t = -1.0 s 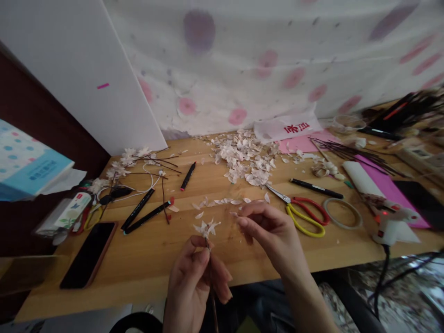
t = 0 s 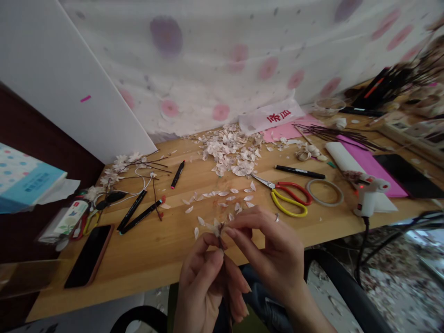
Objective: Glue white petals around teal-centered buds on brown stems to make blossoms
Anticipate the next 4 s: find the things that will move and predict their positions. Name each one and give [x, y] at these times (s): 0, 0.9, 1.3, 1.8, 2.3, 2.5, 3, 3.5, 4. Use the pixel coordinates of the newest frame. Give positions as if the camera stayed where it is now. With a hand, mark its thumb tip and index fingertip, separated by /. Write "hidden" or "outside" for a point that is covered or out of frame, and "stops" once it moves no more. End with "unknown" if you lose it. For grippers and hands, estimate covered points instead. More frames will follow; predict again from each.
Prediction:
white blossom with teal center on brown stem: [220, 239] [220, 234] [222, 231] [234, 255] [228, 259] [222, 254] [209, 228] [208, 228] [209, 225]
small white petal: [223, 228] [223, 223] [229, 231] [247, 250] [237, 249] [231, 244] hidden hidden hidden
left hand: [221, 246]/[227, 250] [221, 243]/[227, 247] [223, 244]/[229, 246] [225, 256]/[231, 254] [212, 256]/[225, 252] [213, 249]/[220, 250] [212, 235]/[213, 242] [212, 238]/[213, 246] [216, 236]/[214, 246]
right hand: [228, 227]/[227, 232] [230, 222]/[231, 225] [220, 240]/[225, 238] [232, 248]/[231, 250] [226, 249]/[225, 251] [221, 243]/[223, 244] [221, 250]/[209, 228] [223, 275]/[205, 218] [225, 273]/[209, 219]

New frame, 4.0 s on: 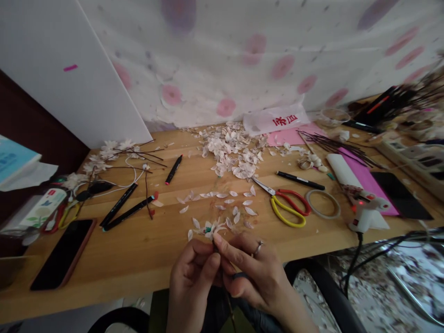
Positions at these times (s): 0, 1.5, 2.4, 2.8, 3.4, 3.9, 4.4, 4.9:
white blossom with teal center on brown stem: [212, 237] [205, 243] [226, 245] [238, 231] [238, 237] [235, 237] [231, 239] [217, 236]
white hot glue gun with red pattern: [365, 206] [365, 206] [338, 244] [313, 280] [299, 280] [295, 279] [289, 283] [318, 268]
left hand: [219, 251]/[214, 258] [206, 249]/[204, 239] [208, 247]/[218, 241] [241, 249]/[248, 256] [240, 252]/[248, 258] [237, 254]/[245, 263] [231, 258]/[240, 268] [221, 252]/[226, 255]
right hand: [231, 299]/[214, 232] [339, 214]/[343, 235] unknown

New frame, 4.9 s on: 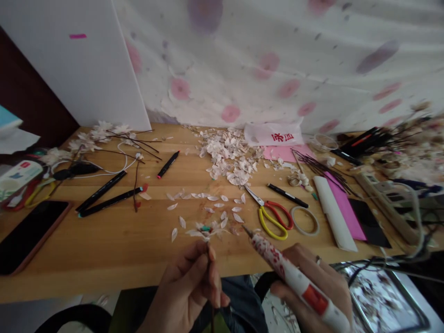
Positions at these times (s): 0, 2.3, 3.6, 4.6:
white blossom with teal center on brown stem: [207, 238] [133, 221] [136, 219] [173, 230]
white hot glue gun with red pattern: [298, 280] [336, 227] stops
left hand: [210, 255]/[213, 258] [139, 229]/[138, 229] [139, 225]/[141, 225] [177, 241]/[180, 241]
right hand: [267, 276]/[275, 269] [281, 289]/[280, 301] [212, 209]/[210, 213] [201, 233]/[199, 233]

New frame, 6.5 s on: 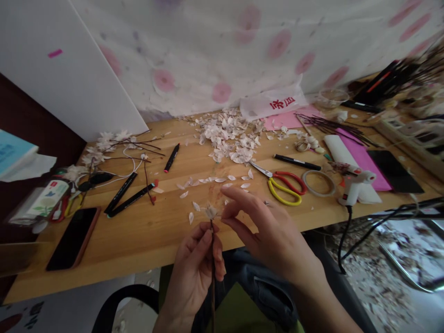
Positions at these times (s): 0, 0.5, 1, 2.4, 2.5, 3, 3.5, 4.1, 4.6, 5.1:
white blossom with teal center on brown stem: [211, 220] [211, 220] [208, 221] [216, 211] [217, 210] [219, 211] [217, 211] [219, 233] [220, 233] [221, 221]
left hand: [216, 230]/[217, 230] [212, 228]/[215, 229] [210, 230]/[213, 232] [215, 220]/[221, 217] [216, 219]/[221, 217] [222, 221]/[224, 225] [221, 221]/[219, 226] [213, 234]/[214, 232] [210, 233]/[216, 230] [212, 229]/[215, 227]
right hand: [230, 212]/[216, 192] [226, 213]/[211, 190] [221, 212]/[210, 189] [242, 240]/[218, 212] [243, 239]/[219, 211] [243, 235]/[220, 209] [244, 233]/[221, 208] [250, 250]/[219, 233] [248, 249]/[222, 228] [246, 222]/[219, 229]

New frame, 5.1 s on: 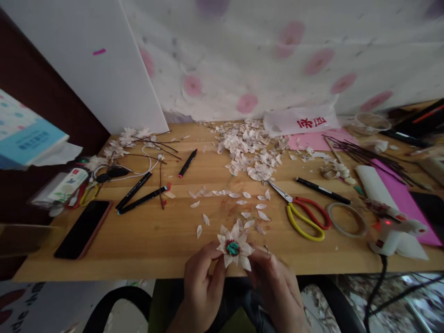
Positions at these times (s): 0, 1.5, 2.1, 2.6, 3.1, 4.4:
white blossom with teal center on brown stem: [234, 249] [228, 243] stops
left hand: [222, 254]/[227, 254] [229, 250]/[232, 254] [229, 255]/[233, 256] [228, 260]/[233, 263] [229, 252]/[233, 256] [234, 252]/[233, 254]
right hand: [264, 259]/[231, 258] [253, 263]/[233, 248] [248, 275]/[230, 240] [256, 279]/[232, 244] [249, 256]/[245, 254] [263, 250]/[257, 269]

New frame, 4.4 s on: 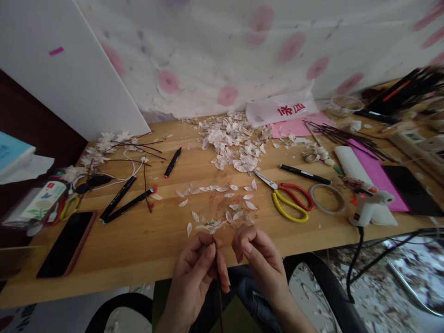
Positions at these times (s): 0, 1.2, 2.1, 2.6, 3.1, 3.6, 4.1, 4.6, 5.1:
white blossom with teal center on brown stem: [212, 235] [210, 235] [211, 236] [212, 236] [213, 236] [221, 238] stops
left hand: [217, 245]/[218, 247] [212, 244]/[215, 248] [214, 247]/[216, 250] [214, 244]/[217, 248] [215, 246]/[218, 251] [220, 249]/[221, 255] [225, 250]/[225, 257] [225, 248]/[225, 255] [233, 250]/[226, 259]
right hand: [245, 239]/[242, 257] [262, 238]/[247, 251] [247, 249]/[247, 250] [260, 226]/[259, 251] unknown

